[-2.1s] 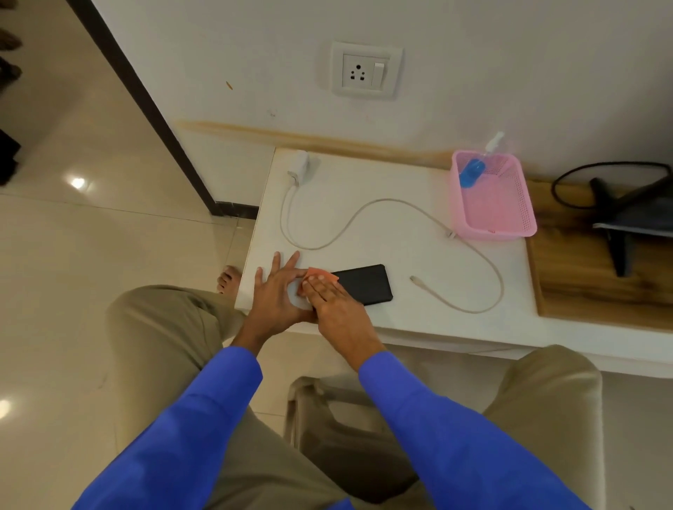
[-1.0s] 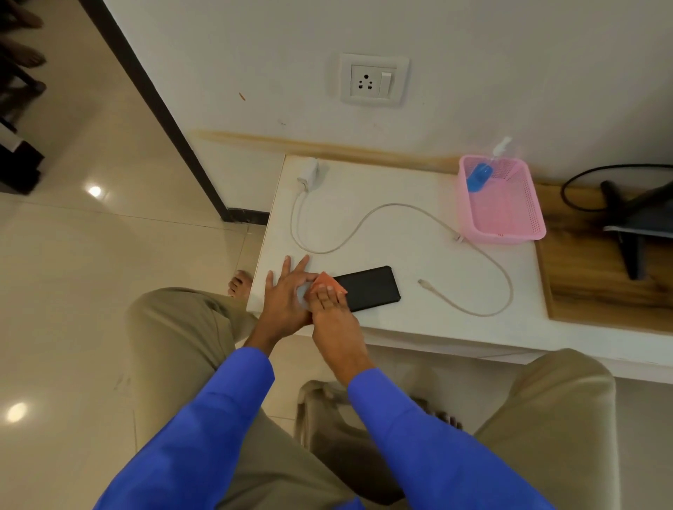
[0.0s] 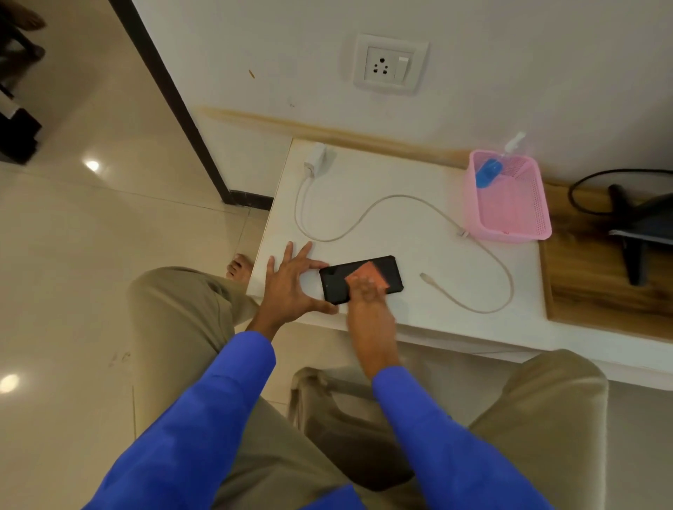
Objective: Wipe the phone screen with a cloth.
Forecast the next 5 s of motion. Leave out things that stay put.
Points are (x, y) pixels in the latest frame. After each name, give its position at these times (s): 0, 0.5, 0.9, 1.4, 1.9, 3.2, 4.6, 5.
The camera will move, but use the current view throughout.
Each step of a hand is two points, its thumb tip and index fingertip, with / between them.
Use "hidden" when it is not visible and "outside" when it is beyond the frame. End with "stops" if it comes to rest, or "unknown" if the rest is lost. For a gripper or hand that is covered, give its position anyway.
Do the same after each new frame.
folded orange cloth: (367, 277) (361, 283) (391, 280) (346, 290) (340, 293) (338, 285) (371, 261) (339, 267)
right hand: (358, 313)/(354, 282) (350, 328)/(347, 290) (397, 314)/(386, 284) (351, 323)/(341, 295) (326, 338)/(325, 299) (348, 321)/(329, 292) (374, 288)/(359, 265) (329, 297)/(329, 262)

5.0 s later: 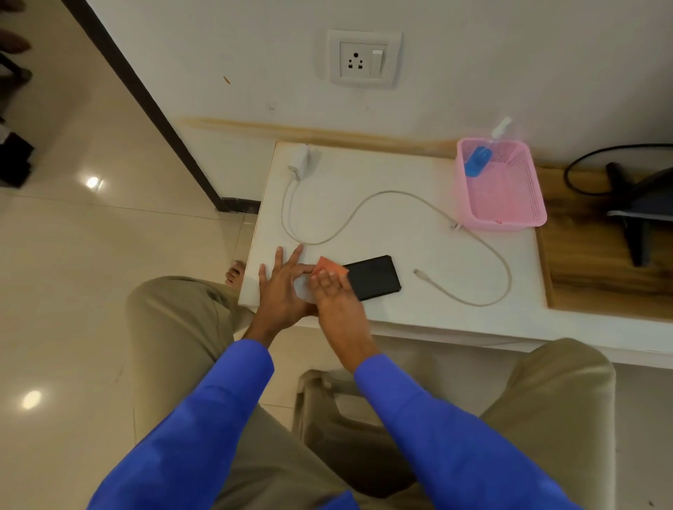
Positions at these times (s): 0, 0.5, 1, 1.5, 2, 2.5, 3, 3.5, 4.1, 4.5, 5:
black smartphone: (362, 280) (362, 278) (361, 280) (359, 279) (360, 279) (361, 283) (361, 256) (369, 272) (364, 277) (372, 272) (366, 277)
folded orange cloth: (329, 269) (328, 272) (335, 277) (345, 295) (353, 295) (362, 291) (361, 258) (374, 278) (379, 262) (360, 277) (373, 255)
left hand: (328, 300)/(315, 265) (329, 301)/(315, 264) (331, 306)/(319, 265) (333, 307)/(320, 267) (334, 310)/(320, 267) (334, 311)/(322, 267) (349, 315)/(326, 269) (361, 307)/(342, 261) stops
right hand: (321, 301)/(318, 265) (324, 304)/(317, 270) (336, 302)/(323, 269) (349, 324)/(334, 291) (357, 337)/(341, 301) (371, 344)/(354, 308) (361, 285)/(351, 250) (372, 322)/(363, 285) (382, 296)/(366, 264) (374, 307)/(351, 281) (381, 282)/(363, 263)

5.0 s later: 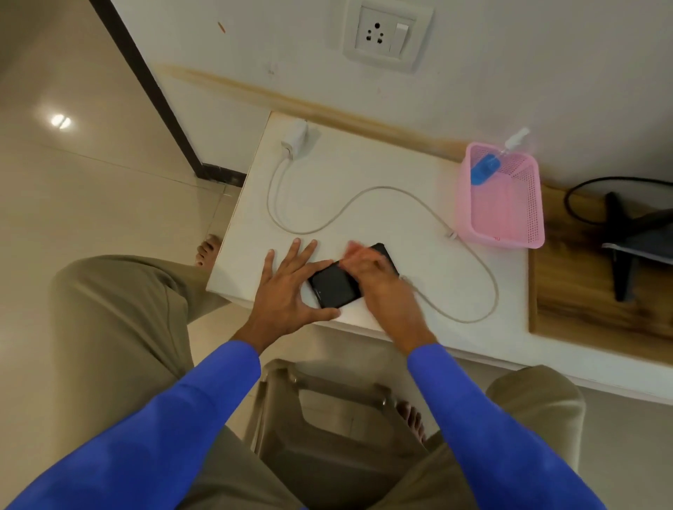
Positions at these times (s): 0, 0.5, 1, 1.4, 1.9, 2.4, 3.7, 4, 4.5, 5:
black smartphone: (349, 279) (352, 277) (354, 275) (354, 274) (356, 268) (358, 264) (357, 261) (349, 267) (355, 261) (348, 263)
folded orange cloth: (361, 256) (384, 258) (344, 291) (344, 291) (330, 261) (333, 251) (328, 264) (370, 235) (345, 262) (384, 252)
left hand: (340, 310)/(327, 258) (339, 310)/(327, 257) (338, 308)/(327, 257) (328, 309)/(309, 265) (332, 301)/(308, 257) stops
right hand: (365, 285)/(349, 263) (395, 294)/(372, 263) (338, 343)/(332, 303) (342, 350)/(334, 307) (326, 322)/(318, 276) (324, 303)/(317, 261) (327, 292)/(318, 258) (372, 262)/(359, 234) (340, 299)/(333, 266) (378, 295)/(372, 261)

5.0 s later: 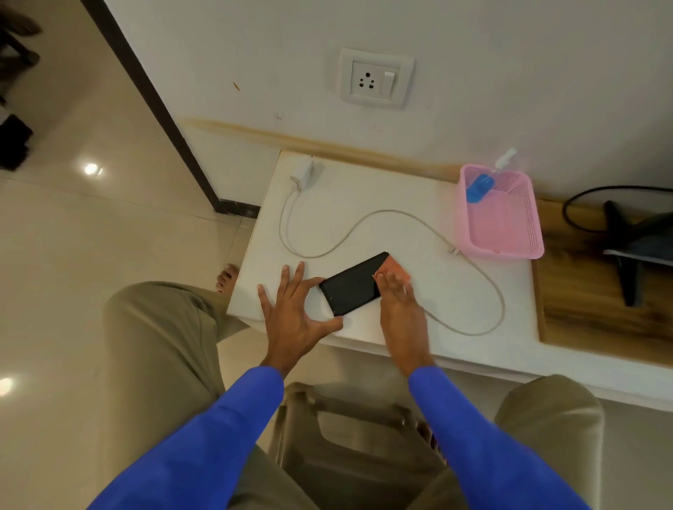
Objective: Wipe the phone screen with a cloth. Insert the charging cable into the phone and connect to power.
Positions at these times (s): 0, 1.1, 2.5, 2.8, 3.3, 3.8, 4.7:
black smartphone: (357, 283) (360, 289) (376, 296) (382, 287) (348, 263) (350, 261) (352, 283)
folded orange cloth: (392, 271) (493, 212) (485, 234) stops
white charging cable: (401, 211) (401, 211) (413, 219) (409, 217) (399, 214) (393, 214) (389, 215)
left hand: (345, 318)/(321, 281) (336, 317)/(319, 272) (386, 331)/(400, 280) (388, 315)/(399, 273) (367, 292)/(359, 234) (365, 290)/(360, 229) (364, 313)/(364, 251)
right hand: (389, 312)/(380, 280) (510, 219)/(496, 222) (452, 316)/(456, 309) (449, 308)/(449, 299) (400, 283)/(403, 268) (387, 272)/(391, 256) (385, 287)/(387, 278)

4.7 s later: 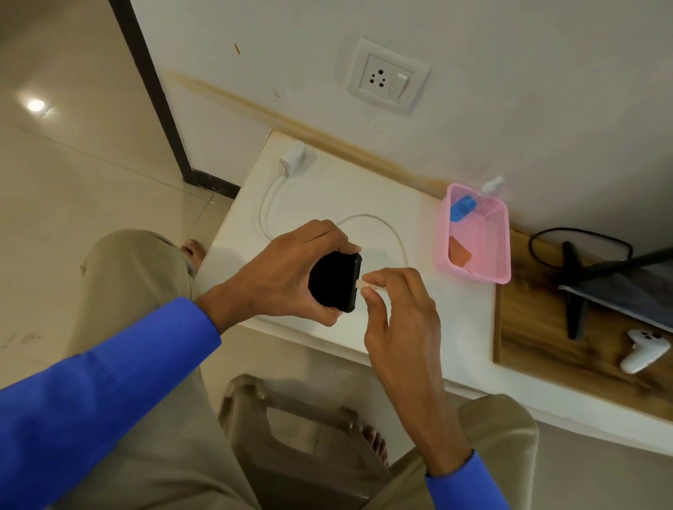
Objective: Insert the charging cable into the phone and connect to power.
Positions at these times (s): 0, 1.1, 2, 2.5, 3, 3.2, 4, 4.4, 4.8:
black smartphone: (332, 280) (319, 294) (308, 297) (315, 302) stops
white charging cable: (373, 217) (384, 215) (384, 215) (384, 215) (370, 202) (378, 203) (382, 209) (327, 215) (361, 197)
white power adapter: (292, 157) (292, 157) (292, 157) (292, 157) (292, 157) (292, 157) (302, 189) (329, 151) (360, 111)
left hand: (342, 313)/(352, 250) (338, 326)/(353, 278) (273, 319)/(273, 260) (275, 298)/(276, 260) (273, 219)/(249, 214) (278, 210)/(255, 210) (285, 201)/(287, 218) (277, 183)/(278, 200) (302, 164)/(302, 177)
right hand: (369, 289)/(371, 281) (384, 354)/(378, 346) (329, 336)/(343, 287) (402, 279)/(413, 270) (420, 271)/(414, 265) (425, 257)/(422, 249) (312, 166)/(297, 189) (315, 148)/(320, 146) (351, 106)/(356, 103)

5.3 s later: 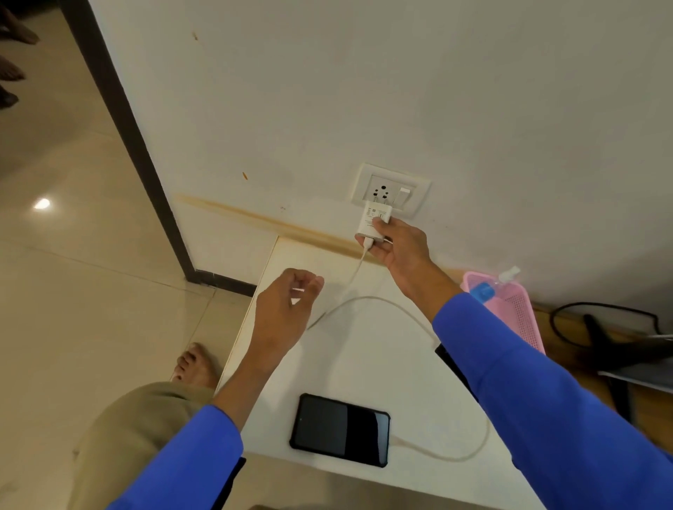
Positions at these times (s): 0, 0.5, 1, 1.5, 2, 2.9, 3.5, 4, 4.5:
black smartphone: (340, 430) (340, 430) (340, 430) (340, 430) (340, 430) (340, 430) (346, 416) (346, 397) (347, 396)
white charging cable: (377, 299) (383, 297) (383, 297) (381, 296) (382, 295) (399, 305) (402, 306) stops
left hand: (317, 277)/(315, 280) (268, 273)/(282, 270) (280, 286)/(285, 276) (275, 285)/(280, 283) (284, 284)/(288, 284) (300, 461)/(306, 390) (307, 434)/(316, 377) (309, 415)/(316, 361) (312, 418)/(316, 362)
right hand: (373, 226)/(373, 220) (377, 226)/(380, 227) (378, 222)/(380, 221) (375, 212)/(379, 213) (375, 210)/(377, 207) (411, 452)/(410, 427) (406, 431)/(404, 429) (405, 413)/(404, 410) (406, 419)/(406, 409)

